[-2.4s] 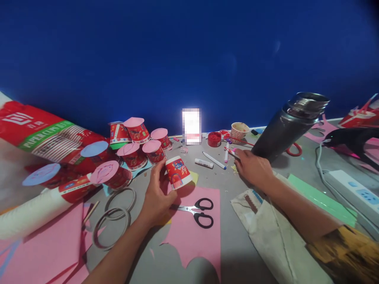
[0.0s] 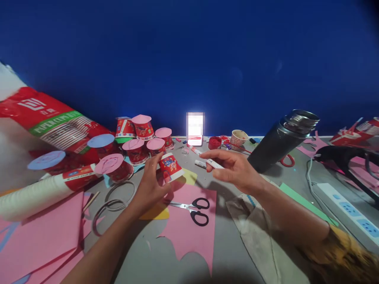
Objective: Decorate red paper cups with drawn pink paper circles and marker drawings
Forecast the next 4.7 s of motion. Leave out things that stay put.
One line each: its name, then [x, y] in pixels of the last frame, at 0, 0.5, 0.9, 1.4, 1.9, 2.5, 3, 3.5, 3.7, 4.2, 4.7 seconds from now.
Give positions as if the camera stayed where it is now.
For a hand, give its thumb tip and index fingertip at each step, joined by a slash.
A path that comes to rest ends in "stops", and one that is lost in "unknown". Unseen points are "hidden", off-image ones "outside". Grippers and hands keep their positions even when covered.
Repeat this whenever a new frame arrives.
red patterned paper cup: [171, 167] [175, 171] stops
white marker with red tip: [210, 162] [205, 182] [204, 191] [203, 192] [202, 192] [203, 189] [209, 181] [209, 181] stops
left hand: [177, 180]/[165, 154] [180, 182]/[172, 157] stops
right hand: [208, 173]/[200, 159] [201, 184]/[195, 180] [197, 192]/[190, 190] [196, 193]/[188, 191] [196, 193]/[190, 191] [197, 190]/[192, 190] [203, 181]/[201, 183] [202, 182]/[200, 182] [201, 184]/[200, 186] [202, 180]/[200, 182] [201, 185]/[198, 185]

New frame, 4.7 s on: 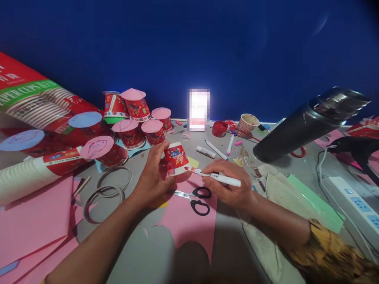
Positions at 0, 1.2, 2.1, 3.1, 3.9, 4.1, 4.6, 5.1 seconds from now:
white marker with red tip: [217, 177] [210, 184] [211, 185] [214, 179] [212, 184] [211, 186] [214, 181] [212, 182]
left hand: [175, 174]/[172, 144] [182, 174]/[176, 146] [183, 175]/[176, 146] [176, 174]/[176, 147] [181, 175]/[177, 147] [183, 176]/[177, 147] [178, 175]/[174, 146] [181, 176]/[176, 148]
right hand: [204, 177]/[201, 177] [198, 183]/[195, 184] [199, 184]/[196, 186] [203, 176]/[201, 181] [200, 182]/[197, 186] [199, 185]/[195, 189] [202, 178]/[201, 182] [200, 181]/[199, 185]

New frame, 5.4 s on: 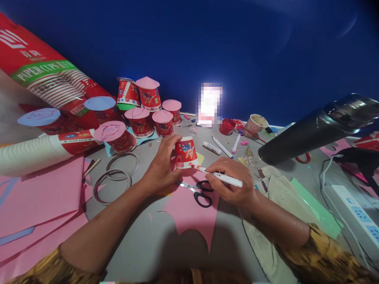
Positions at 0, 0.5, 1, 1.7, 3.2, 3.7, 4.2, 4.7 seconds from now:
white marker with red tip: [220, 176] [224, 173] [224, 167] [223, 168] [224, 167] stops
left hand: [187, 166]/[185, 138] [183, 165]/[183, 137] [179, 170]/[180, 137] stops
right hand: [208, 173]/[206, 177] [211, 169]/[210, 174] [215, 164]/[213, 167] [211, 167]/[210, 170] [214, 164]/[213, 168] [214, 165]/[212, 169] [215, 164]/[213, 168] [217, 164]/[215, 169]

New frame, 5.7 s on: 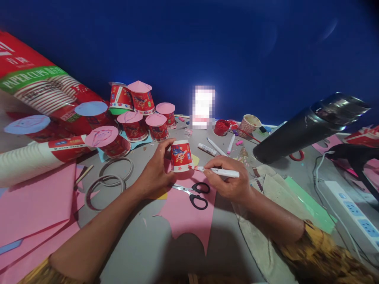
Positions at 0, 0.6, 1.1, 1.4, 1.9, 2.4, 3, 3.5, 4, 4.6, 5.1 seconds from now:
red patterned paper cup: [181, 156] [181, 156] [182, 156] [182, 156] [181, 156] [181, 156] [181, 153] [193, 161] [183, 158] stops
white marker with red tip: [217, 171] [219, 169] [216, 171] [217, 170] [219, 167] [217, 168] [217, 156] [210, 154] [222, 164] [215, 180] [213, 181]
left hand: [177, 173]/[176, 141] [175, 173]/[176, 141] [176, 172]/[176, 141] [176, 173]/[176, 141] [173, 173]/[175, 141] [176, 171]/[176, 142] [182, 169]/[174, 139] [192, 188]/[184, 144] [179, 171]/[180, 141] [189, 174]/[183, 143] [189, 176]/[184, 144]
right hand: [208, 169]/[206, 174] [210, 167]/[208, 173] [207, 168]/[206, 174] [208, 168]/[206, 174] [210, 165]/[209, 170] [208, 166]/[206, 171] [206, 162]/[204, 151] [194, 185]/[197, 145] [207, 166]/[206, 157] [203, 179]/[198, 181] [201, 181]/[196, 183]

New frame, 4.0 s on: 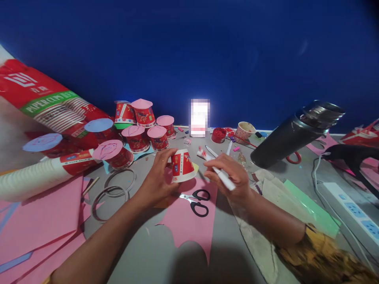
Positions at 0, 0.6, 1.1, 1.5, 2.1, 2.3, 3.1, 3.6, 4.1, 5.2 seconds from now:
white marker with red tip: [217, 170] [212, 185] [210, 186] [213, 184] [212, 183] [213, 182] [213, 183] [213, 183] [212, 184] [216, 176]
left hand: [180, 179]/[180, 150] [189, 181]/[182, 152] [189, 183]/[183, 153] [188, 182]/[182, 153] [188, 181]/[182, 154] [188, 181]/[182, 154] [189, 183]/[183, 153] [189, 182]/[183, 153] [190, 184]/[182, 154] [186, 183]/[177, 152]
right hand: [205, 172]/[203, 164] [201, 185]/[196, 186] [199, 187]/[194, 188] [203, 182]/[198, 188] [202, 181]/[200, 187] [204, 180]/[200, 187] [203, 181]/[200, 188] [203, 182]/[199, 188] [202, 182]/[199, 189] [207, 174]/[204, 178]

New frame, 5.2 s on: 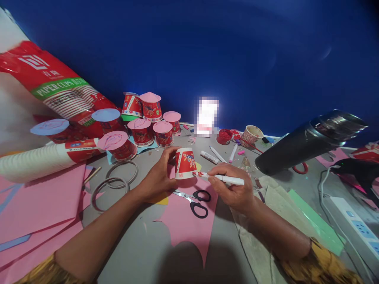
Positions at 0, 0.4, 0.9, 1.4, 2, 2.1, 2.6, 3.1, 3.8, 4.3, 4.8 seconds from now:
white marker with red tip: [221, 178] [220, 179] [221, 178] [223, 176] [223, 176] [223, 177] [224, 176] [221, 178] [224, 178] [223, 178] [226, 170]
right hand: [211, 176]/[209, 180] [211, 176]/[208, 180] [211, 176]/[208, 180] [214, 173]/[212, 179] [214, 173]/[212, 180] [213, 174]/[211, 181] [215, 174]/[212, 176] [212, 175]/[211, 180] [215, 175]/[214, 181] [215, 176]/[212, 181] [219, 169]/[214, 167]

